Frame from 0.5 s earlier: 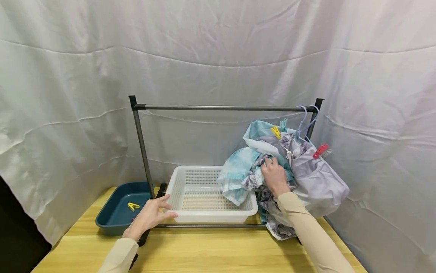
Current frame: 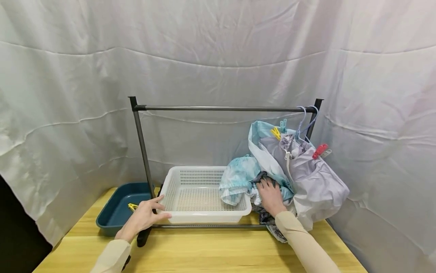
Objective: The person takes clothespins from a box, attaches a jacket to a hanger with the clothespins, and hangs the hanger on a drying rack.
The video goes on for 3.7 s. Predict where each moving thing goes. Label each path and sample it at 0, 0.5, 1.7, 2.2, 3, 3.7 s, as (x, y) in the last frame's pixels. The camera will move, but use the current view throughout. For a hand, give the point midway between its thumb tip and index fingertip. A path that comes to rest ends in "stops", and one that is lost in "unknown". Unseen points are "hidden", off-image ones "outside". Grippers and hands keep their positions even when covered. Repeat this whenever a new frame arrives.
right hand: (260, 190) (242, 183) (240, 182) (260, 179) (249, 193) (255, 193)

